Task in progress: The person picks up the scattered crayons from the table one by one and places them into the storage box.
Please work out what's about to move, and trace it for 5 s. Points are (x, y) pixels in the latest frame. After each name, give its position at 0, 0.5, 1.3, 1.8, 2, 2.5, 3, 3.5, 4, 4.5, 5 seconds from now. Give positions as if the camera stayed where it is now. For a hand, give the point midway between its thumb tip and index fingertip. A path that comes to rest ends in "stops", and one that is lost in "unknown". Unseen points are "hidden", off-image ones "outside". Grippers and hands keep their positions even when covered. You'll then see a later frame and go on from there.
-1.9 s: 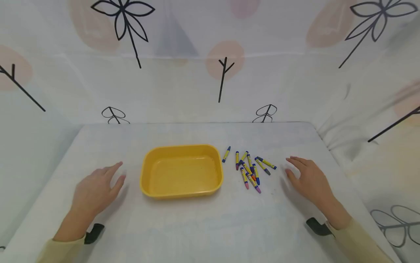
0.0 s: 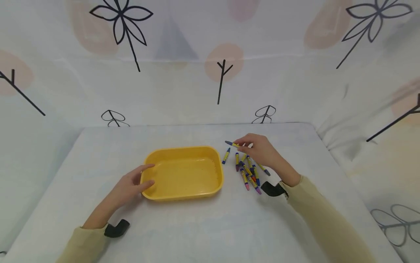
gray crayon with yellow wrapper: (235, 145) (188, 146) (171, 167) stops
dark green crayon with yellow wrapper: (263, 168) (263, 168) (263, 168) (263, 168) (263, 168) (263, 168) (263, 168) (262, 166) (264, 162) (239, 150) (190, 150)
right hand: (243, 147) (196, 147) (178, 168) (177, 169) (178, 168) (189, 152) (257, 151) (266, 163) (266, 159) (243, 148) (194, 148)

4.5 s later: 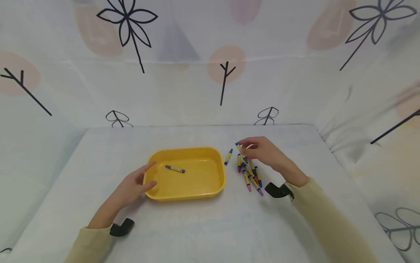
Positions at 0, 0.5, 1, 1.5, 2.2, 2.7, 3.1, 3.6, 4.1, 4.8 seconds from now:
dark green crayon with yellow wrapper: (241, 150) (193, 151) (174, 164) (179, 171) (176, 174) stops
blue crayon with yellow wrapper: (259, 176) (259, 176) (259, 176) (259, 176) (259, 176) (259, 176) (259, 176) (261, 175) (265, 170) (233, 154)
right hand: (245, 149) (196, 149) (176, 164) (178, 171) (188, 154) (244, 149) (263, 169) (268, 174) (271, 169) (237, 154)

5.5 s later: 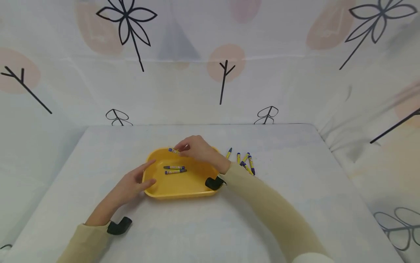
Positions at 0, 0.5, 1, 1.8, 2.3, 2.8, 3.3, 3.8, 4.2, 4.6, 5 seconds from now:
blue crayon with yellow wrapper: (179, 153) (178, 162) stops
navy crayon with yellow wrapper: (251, 163) (251, 163) (251, 163) (251, 163) (254, 165) (254, 159) (227, 151) (192, 149) (178, 158) (179, 163) (179, 165)
right hand: (183, 153) (181, 161) (182, 160) (252, 153) (258, 158) (256, 153) (229, 146) (194, 146) (179, 156) stops

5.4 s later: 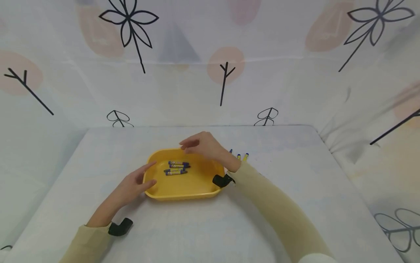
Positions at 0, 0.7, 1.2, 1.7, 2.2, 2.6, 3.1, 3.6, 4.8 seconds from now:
red crayon with yellow wrapper: (249, 173) (249, 173) (249, 173) (250, 173) (253, 172) (256, 166) (237, 159) (203, 147) (178, 164)
right hand: (188, 148) (253, 164) (258, 173) (255, 173) (259, 170) (261, 164) (241, 155) (207, 146) (182, 163)

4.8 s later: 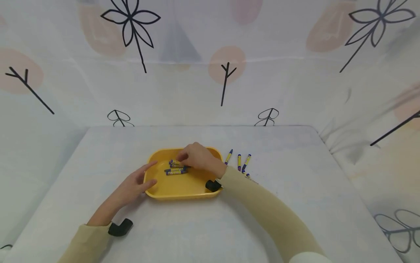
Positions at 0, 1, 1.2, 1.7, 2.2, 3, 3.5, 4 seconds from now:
light purple crayon with yellow wrapper: (252, 185) (252, 185) (252, 185) (252, 185) (252, 182) (255, 180) (251, 172) (219, 162)
right hand: (183, 163) (206, 144) (224, 150) (256, 178) (259, 183) (265, 182) (261, 173) (227, 163)

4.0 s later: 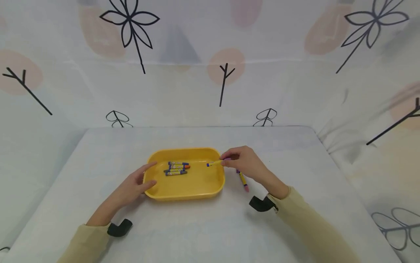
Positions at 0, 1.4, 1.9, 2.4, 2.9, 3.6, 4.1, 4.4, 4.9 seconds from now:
light purple crayon with yellow wrapper: (218, 162) (177, 160) stops
dark blue crayon with yellow wrapper: (245, 162) (245, 162) (245, 162) (245, 162) (245, 162) (246, 164) (250, 161) (247, 157) (215, 153)
right hand: (226, 163) (185, 159) (184, 160) (193, 149) (245, 147) (253, 164) (256, 161) (253, 158) (224, 156)

